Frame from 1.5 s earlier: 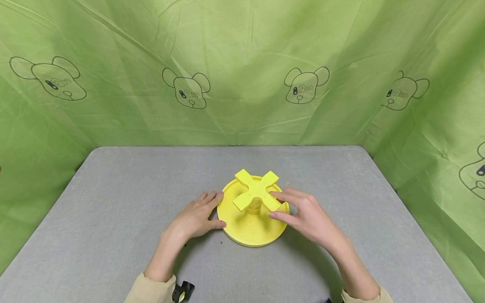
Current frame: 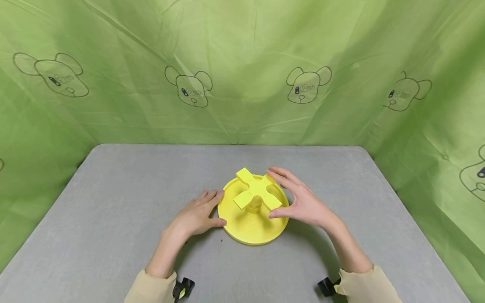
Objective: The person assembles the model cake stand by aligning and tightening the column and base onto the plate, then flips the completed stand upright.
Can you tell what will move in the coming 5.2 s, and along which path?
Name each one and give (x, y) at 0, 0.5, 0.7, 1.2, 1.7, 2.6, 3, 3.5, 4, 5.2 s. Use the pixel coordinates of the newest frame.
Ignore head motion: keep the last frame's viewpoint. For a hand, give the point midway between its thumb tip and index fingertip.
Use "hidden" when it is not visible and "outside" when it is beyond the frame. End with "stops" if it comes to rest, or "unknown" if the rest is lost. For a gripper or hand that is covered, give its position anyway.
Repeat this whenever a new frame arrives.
yellow model cake stand: (254, 207) (254, 207) (254, 207) (254, 207) (254, 207) (254, 207) (254, 208) (254, 206) (255, 200) (257, 186)
right hand: (267, 194) (275, 194) (278, 194) (282, 194) (281, 199) (283, 200) (284, 199) (284, 196) (284, 192) (285, 178)

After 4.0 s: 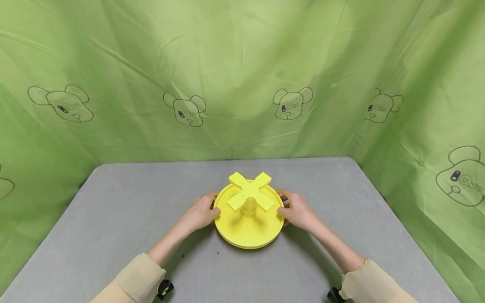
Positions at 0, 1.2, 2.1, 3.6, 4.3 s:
yellow model cake stand: (249, 211) (249, 198) (251, 179) (252, 175) (251, 184)
left hand: (216, 202) (218, 187) (219, 169) (219, 167) (218, 174)
right hand: (276, 202) (277, 190) (280, 170) (284, 169) (283, 175)

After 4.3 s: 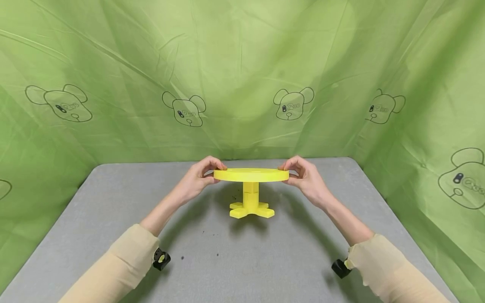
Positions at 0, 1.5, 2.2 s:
yellow model cake stand: (251, 186) (250, 191) (250, 197)
left hand: (218, 176) (219, 185) (219, 187)
right hand: (284, 177) (278, 184) (278, 189)

